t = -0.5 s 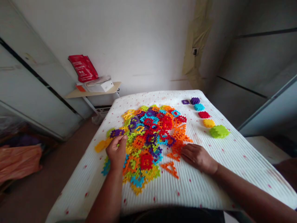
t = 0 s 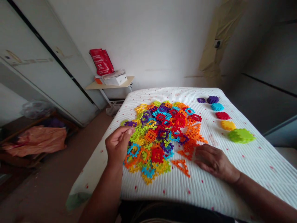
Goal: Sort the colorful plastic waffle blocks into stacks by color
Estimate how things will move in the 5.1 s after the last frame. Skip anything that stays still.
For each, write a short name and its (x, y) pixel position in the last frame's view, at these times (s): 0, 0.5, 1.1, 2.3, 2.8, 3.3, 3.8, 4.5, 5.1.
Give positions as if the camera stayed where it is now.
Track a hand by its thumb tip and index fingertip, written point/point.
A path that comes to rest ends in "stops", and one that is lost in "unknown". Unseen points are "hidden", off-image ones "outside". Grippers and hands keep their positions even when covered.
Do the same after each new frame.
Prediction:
red square frame block: hidden hidden hidden hidden hidden (189, 108) (192, 108) (214, 114) (212, 114)
light blue square frame block: (190, 111) (190, 111) (190, 111) (190, 111) (188, 110) (183, 126) (184, 126) hidden hidden
left hand: (131, 132)/(133, 130) (151, 168)/(157, 155) (155, 153)/(160, 150) (169, 113)/(170, 116) (174, 107)/(177, 108) (184, 110)/(187, 108) (186, 111)/(187, 108) (210, 119)/(206, 113) (210, 121)/(204, 113)
right hand: (198, 163)/(193, 158) (172, 163)/(167, 160) (177, 137)/(177, 136) (184, 131)/(183, 131) (187, 115)/(188, 110) (185, 129)/(184, 127) (193, 127)/(188, 127) (206, 134)/(201, 137) (204, 135)/(201, 137)

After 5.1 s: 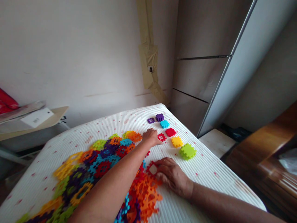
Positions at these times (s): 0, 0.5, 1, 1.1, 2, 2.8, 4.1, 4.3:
solid yellow square block: hidden hidden hidden hidden (130, 133) (117, 152) (114, 165) (111, 164)
left hand: (163, 144)/(156, 135) (156, 143)/(154, 132) (108, 136)/(111, 135) (109, 137)/(113, 136) (127, 136)/(129, 132) (114, 150)/(119, 150) (113, 163)/(111, 164) (112, 162)/(109, 166)
right hand: (159, 175)/(157, 177) (161, 172)/(157, 174) (160, 173)/(156, 174) (159, 173)/(156, 174) (158, 172)/(157, 174) (158, 174)/(156, 176) (157, 173)/(155, 172) (148, 169)/(145, 162)

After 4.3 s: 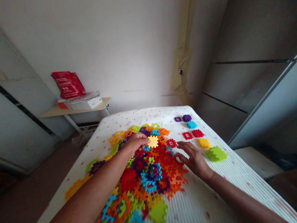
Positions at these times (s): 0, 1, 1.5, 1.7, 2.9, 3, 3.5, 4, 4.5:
solid yellow square block: (153, 141) (188, 124) (202, 139) (202, 139) (202, 141) (203, 142) stops
lime green square frame block: hidden hidden hidden hidden hidden hidden (134, 129) (137, 128) (140, 124)
left hand: (151, 141)/(147, 144) (154, 136)/(153, 138) (146, 144)/(145, 144) (145, 143)/(144, 144) (142, 144)/(141, 146) (140, 144)/(140, 146) (131, 133)/(132, 132) (136, 130)/(133, 130) (138, 127)/(136, 128)
right hand: (179, 154)/(176, 149) (188, 131)/(184, 120) (207, 146)/(200, 136) (207, 146)/(201, 137) (209, 147)/(200, 140) (209, 146)/(202, 138) (180, 146)/(178, 144) (180, 146)/(177, 147) (179, 147)/(177, 147)

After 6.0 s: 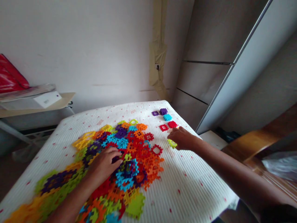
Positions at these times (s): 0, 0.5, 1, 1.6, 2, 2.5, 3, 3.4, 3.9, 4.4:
purple square frame block: hidden hidden hidden (121, 166) (117, 172) (132, 176) (135, 174) (147, 125) (146, 114) (146, 115)
left hand: (121, 159)/(121, 157) (121, 160)/(121, 158) (123, 166)/(130, 161) (122, 168)/(123, 168) (116, 169)/(117, 172) (125, 168)/(130, 171) (127, 167)/(132, 171) (112, 154)/(114, 146) (98, 163)/(99, 159) (96, 162)/(97, 160)
right hand: (177, 146)/(170, 141) (176, 146)/(173, 147) (173, 146)/(169, 146) (164, 153)/(163, 153) (161, 158)/(161, 159) (140, 188)/(132, 166) (143, 191)/(133, 166) (149, 132)/(144, 124) (147, 119)/(146, 113) (148, 119)/(145, 113)

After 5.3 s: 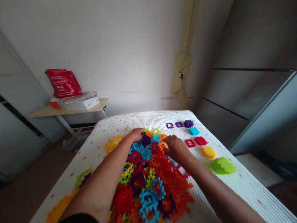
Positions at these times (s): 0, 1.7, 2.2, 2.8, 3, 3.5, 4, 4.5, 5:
purple square lattice block: (145, 140) (144, 155) (143, 157) (176, 119) (180, 121) (178, 123) stops
left hand: (142, 139)/(146, 132) (140, 159)/(137, 142) (142, 160)/(136, 142) (141, 155)/(137, 144) (140, 155)/(138, 146) (141, 156)/(139, 147) (140, 157)/(140, 148) (141, 152)/(146, 150) (144, 146)/(148, 146)
right hand: (165, 148)/(164, 145) (153, 160)/(149, 152) (145, 166)/(141, 154) (178, 124)/(174, 119) (183, 124)/(179, 120) (181, 127)/(178, 124) (175, 125)/(171, 121) (177, 154)/(173, 155) (178, 157)/(174, 158)

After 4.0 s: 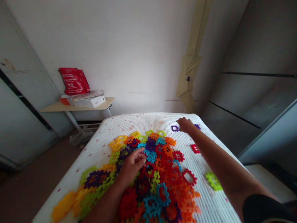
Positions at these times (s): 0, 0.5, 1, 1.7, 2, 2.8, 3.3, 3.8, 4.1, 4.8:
purple square lattice block: (151, 144) (151, 144) (153, 143) (150, 157) (150, 161) (182, 127) stops
left hand: (145, 159)/(145, 149) (146, 154)/(151, 153) (149, 148)/(153, 148) (145, 156)/(142, 144) (147, 160)/(141, 145) (148, 163)/(148, 156) (148, 164)/(149, 160) (148, 165)/(149, 160) (147, 166)/(150, 161) (128, 146)/(132, 145)
right hand: (181, 129)/(177, 124) (183, 159)/(179, 160) (183, 162)/(179, 163) (183, 161)/(179, 162) (158, 171)/(155, 155) (184, 132)/(179, 125) (187, 130)/(184, 125) unknown

